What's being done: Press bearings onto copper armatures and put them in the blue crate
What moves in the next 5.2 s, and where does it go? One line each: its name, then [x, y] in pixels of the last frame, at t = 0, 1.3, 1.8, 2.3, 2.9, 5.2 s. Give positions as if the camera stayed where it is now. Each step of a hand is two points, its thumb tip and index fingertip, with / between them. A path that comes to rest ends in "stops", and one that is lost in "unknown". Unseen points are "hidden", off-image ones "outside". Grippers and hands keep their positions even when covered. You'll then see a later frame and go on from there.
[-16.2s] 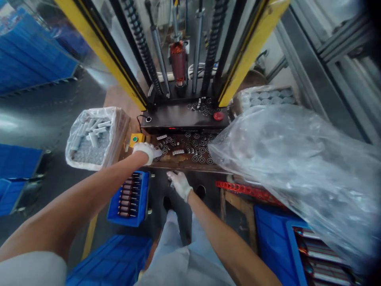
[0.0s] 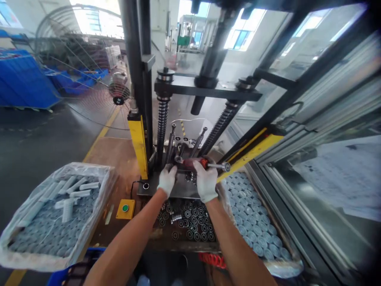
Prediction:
copper armature: [194, 164] [180, 149] stops
bunch of grey plastic tubes: hidden hidden [75, 186] [96, 219] [162, 255] hidden
right hand: [196, 160]/[202, 156] [90, 201]/[90, 197] [68, 189]/[77, 183] [86, 228]/[97, 210] [151, 234]/[159, 247] [130, 224]/[132, 227]

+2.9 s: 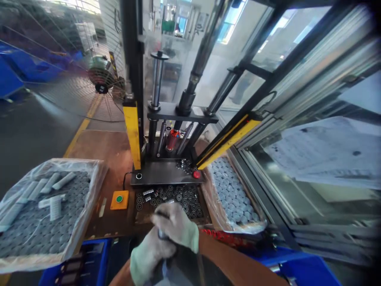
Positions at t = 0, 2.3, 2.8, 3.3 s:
right hand: [152, 215]/[159, 225] [125, 214]/[127, 216] unknown

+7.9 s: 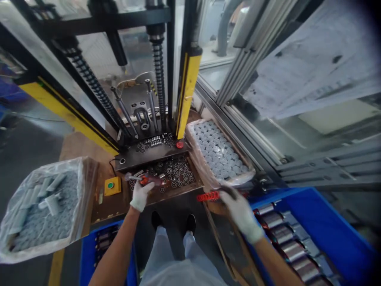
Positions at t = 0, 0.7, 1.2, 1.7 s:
copper armature: [152, 182] [169, 174] [173, 179] [159, 130]
steel ball bearing: hidden [177, 177] [179, 180] [186, 123]
left hand: [154, 182]/[150, 176] [144, 154]/[142, 151] [147, 125]/[146, 124] unknown
right hand: [221, 192]/[218, 186] [165, 174]/[167, 170] [167, 180]/[170, 173] [156, 129]/[163, 123]

